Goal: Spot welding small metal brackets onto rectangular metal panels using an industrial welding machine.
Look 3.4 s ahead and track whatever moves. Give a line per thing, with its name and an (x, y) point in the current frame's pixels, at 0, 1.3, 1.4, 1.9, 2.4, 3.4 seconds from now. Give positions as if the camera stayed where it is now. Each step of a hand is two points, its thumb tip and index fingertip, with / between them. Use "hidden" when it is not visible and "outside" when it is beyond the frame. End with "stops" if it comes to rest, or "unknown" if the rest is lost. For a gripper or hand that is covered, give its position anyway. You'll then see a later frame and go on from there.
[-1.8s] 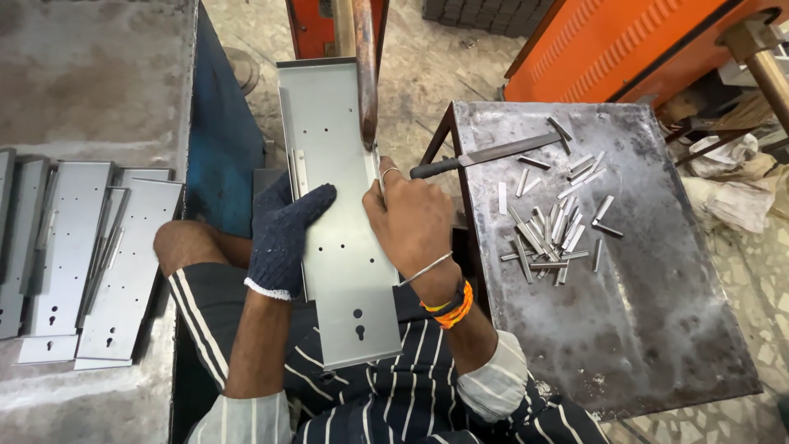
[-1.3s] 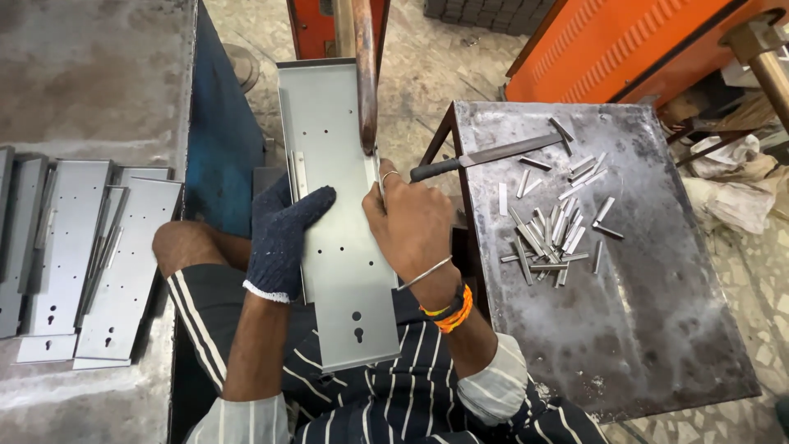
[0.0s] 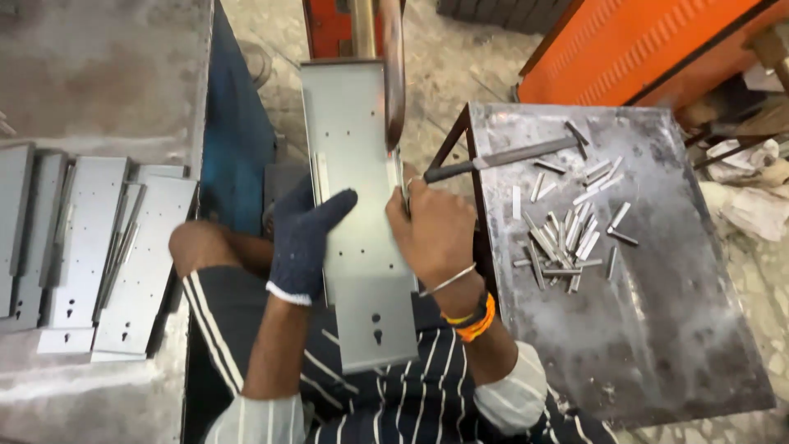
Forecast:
rectangular metal panel with holes: (359, 217) (340, 204) (345, 190) (283, 218) (217, 234) outside
small metal bracket: (393, 173) (379, 187) (384, 176) (323, 181) (246, 192) hidden
left hand: (350, 195)/(350, 175) (332, 179)/(328, 158) (336, 171)/(338, 154) (276, 197)/(278, 179) (217, 217)/(208, 207) outside
right hand: (393, 192)/(415, 201) (386, 225)/(395, 193) (390, 216)/(405, 215) (322, 232)/(345, 222) (262, 224)/(286, 232) (230, 313)/(230, 315)

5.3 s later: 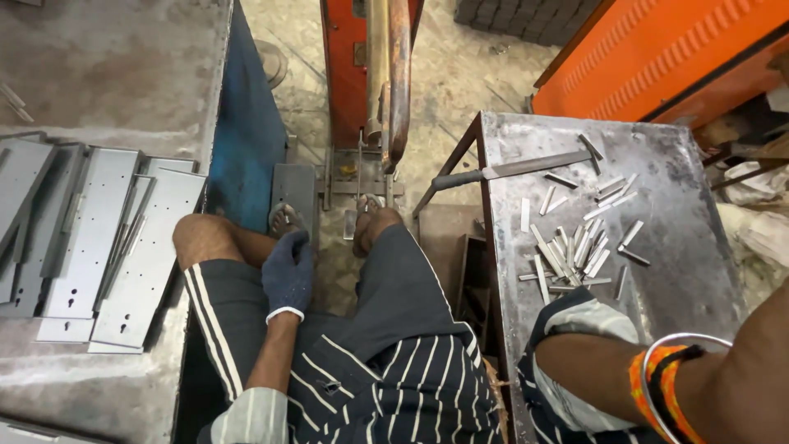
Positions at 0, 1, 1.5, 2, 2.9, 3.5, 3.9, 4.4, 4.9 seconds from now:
rectangular metal panel with holes: (148, 258) (148, 258) (148, 258) (156, 241) (134, 169) (382, 251) (389, 237) (401, 242) (394, 249)
flat metal spacer strip: hidden hidden (276, 238) (258, 275) (328, 237) (438, 233) (500, 231) (567, 229) (402, 226)
left hand: (304, 243)/(301, 233) (303, 239)/(299, 230) (255, 221)/(241, 202) (159, 238)/(129, 226) (117, 172)/(110, 153) (364, 220)/(366, 216) (370, 217)/(370, 210) (385, 220)/(385, 210) (385, 235)/(382, 219)

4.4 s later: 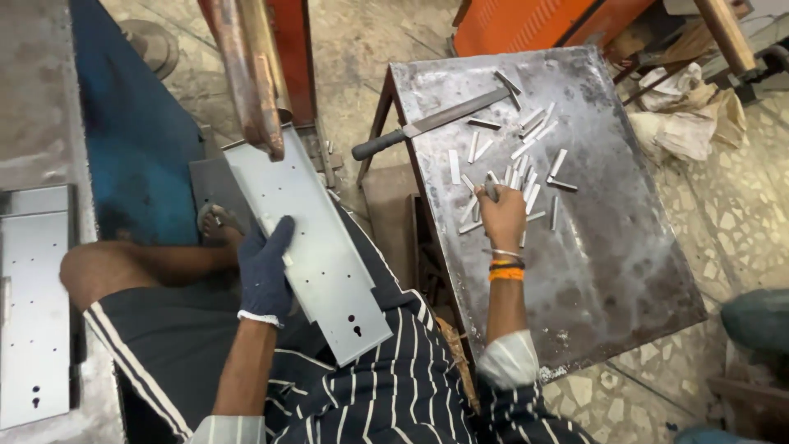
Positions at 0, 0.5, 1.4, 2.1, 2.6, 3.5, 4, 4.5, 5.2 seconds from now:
rectangular metal panel with holes: (307, 244) (285, 260) (217, 269) (183, 260) (145, 231) (141, 218) outside outside outside
rectangular metal panel with holes: (34, 317) (34, 317) (34, 317) (34, 317) (34, 317) (34, 317) (34, 317) (34, 317) (37, 282)
flat metal spacer strip: (491, 189) (303, 228) (310, 233) (308, 202) hidden hidden hidden (70, 341) (114, 295)
small metal bracket: hidden (287, 228) (286, 213) (286, 178) (280, 167) (284, 174) hidden hidden hidden
left hand: (288, 222)/(289, 209) (286, 241)/(283, 223) (259, 244)/(251, 228) (243, 209)/(235, 181) (230, 177)/(220, 145) (220, 168)/(216, 146) (87, 277)/(71, 270) outside (82, 291)/(79, 293)
right hand: (474, 190)/(483, 196) (285, 229)/(308, 220) (302, 233)/(306, 208) (290, 195)/(297, 177) (290, 197)/(298, 157) (303, 209)/(319, 210) (151, 267)/(179, 264) (83, 349)/(113, 340) (119, 297)/(126, 294)

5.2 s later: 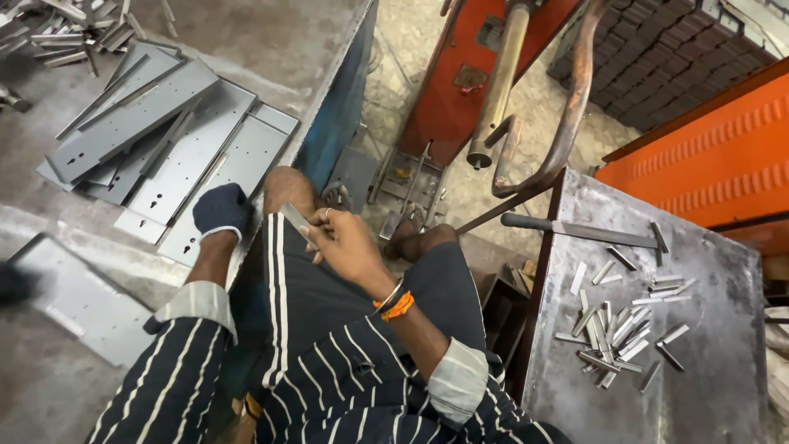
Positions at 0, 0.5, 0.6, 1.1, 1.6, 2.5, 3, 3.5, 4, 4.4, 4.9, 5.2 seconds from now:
rectangular metal panel with holes: (234, 180) (242, 119) (259, 130) (409, 239) (481, 274) (479, 290) (446, 280) (422, 252) (425, 256) (415, 248) (424, 236) (455, 246)
flat metal spacer strip: (300, 224) (344, 203) (361, 210) hidden hidden (617, 293) (466, 251) (455, 231) (446, 240) (432, 243) (461, 240) (498, 255)
small metal bracket: hidden hidden hidden hidden hidden hidden (455, 279) (439, 248) (432, 242) (425, 235) (454, 216) (493, 224)
left hand: (243, 201)/(239, 201) (227, 142)/(213, 137) (247, 155)/(244, 128) (385, 211)/(410, 217) (462, 245)/(465, 243) (467, 258)/(470, 255) (429, 247)/(439, 251) (417, 245)/(416, 236) (419, 242)/(418, 232) (417, 240)/(413, 233) (424, 234)/(420, 227) (452, 250)/(450, 227)
right hand: (304, 228)/(304, 228) (350, 209)/(348, 204) (363, 214)/(362, 207) (484, 246)/(489, 247) (572, 306)/(593, 313) (609, 286)/(616, 294) (464, 257)/(473, 255) (447, 231)/(456, 221) (443, 241)/(449, 240) (430, 251)/(435, 241) (455, 234)/(469, 219) (491, 243)/(505, 223)

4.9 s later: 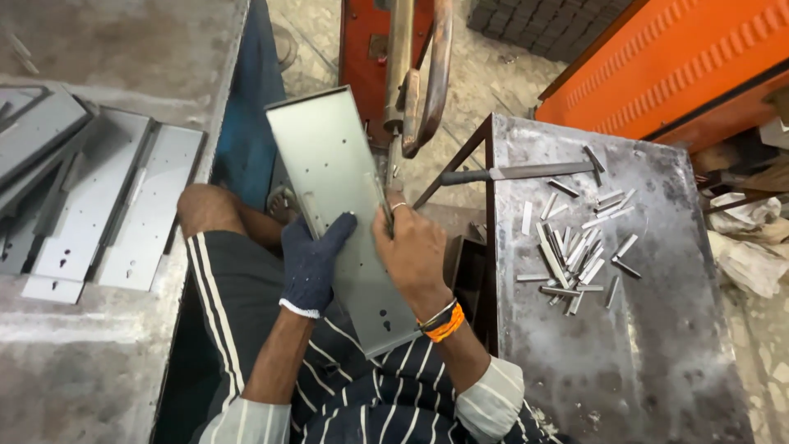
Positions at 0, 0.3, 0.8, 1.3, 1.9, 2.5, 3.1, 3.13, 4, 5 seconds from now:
rectangular metal panel with holes: (345, 222) (371, 224) (378, 224) (379, 179) (382, 170) (265, 236) (45, 391) (45, 391) hidden hidden
rectangular metal panel with holes: (150, 207) (150, 207) (150, 207) (150, 207) (150, 207) (150, 207) (150, 207) (150, 207) (187, 203) (379, 255)
flat metal spacer strip: (387, 216) (420, 220) (425, 206) hidden hidden hidden (239, 292) (243, 292) hidden (558, 227)
small metal bracket: (374, 194) (407, 191) (413, 186) (415, 145) (419, 141) hidden hidden hidden hidden hidden
left hand: (348, 220)/(345, 214) (373, 228)/(369, 206) (375, 208)/(375, 191) (375, 154)/(377, 137) (377, 151)/(382, 133) (247, 220)/(232, 208) (136, 294)/(88, 287) (159, 279)/(117, 266) (176, 175)/(185, 167) (373, 226)/(382, 227)
right hand: (380, 212)/(389, 193) (410, 210)/(419, 187) (414, 196)/(422, 187) (418, 194)/(428, 170) (422, 202)/(432, 178) (304, 240)/(326, 247) (243, 295)/(252, 299) (247, 293)/(255, 298) (437, 233)/(442, 227) (548, 222)/(555, 224)

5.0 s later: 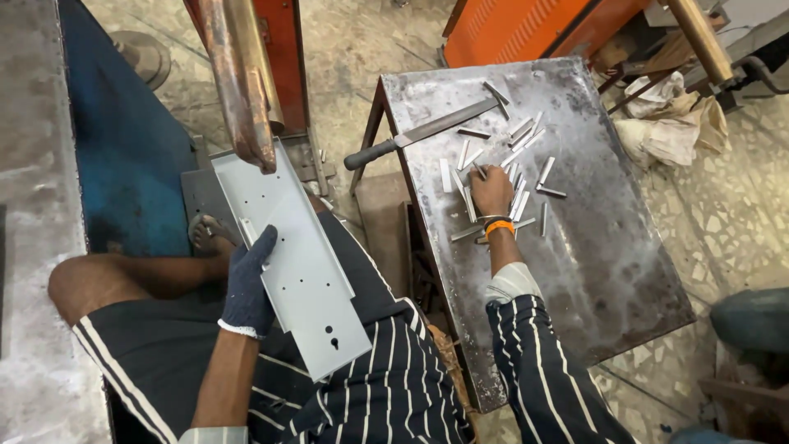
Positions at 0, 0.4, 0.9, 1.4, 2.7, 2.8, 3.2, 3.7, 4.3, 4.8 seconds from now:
rectangular metal panel with holes: (292, 259) (295, 259) (294, 250) (301, 253) (260, 260) (255, 256) (258, 233) (255, 202) (242, 176) (239, 209)
flat metal spacer strip: (481, 173) (472, 174) hidden hidden (298, 245) (301, 244) (293, 198) hidden hidden hidden
small metal bracket: hidden hidden (474, 155) hidden (270, 220) (272, 214) (273, 185) (274, 168) (263, 166) (252, 164)
left hand: (268, 233)/(284, 229) (271, 232)/(286, 228) (265, 231)/(282, 226) (274, 236)/(288, 228) (244, 253)/(247, 242) (237, 246)/(242, 233) (231, 203)/(238, 190) (224, 166)/(232, 150) (211, 135)/(221, 123) (207, 185)/(210, 162)
right hand: (470, 171)/(478, 170) (463, 172)/(478, 169) (475, 163)/(481, 161) (445, 176)/(454, 176) (286, 245)/(283, 205) (286, 242)/(284, 198) (279, 204)/(285, 168) (284, 199)/(297, 176) (277, 191)/(292, 175) (261, 218)/(285, 204)

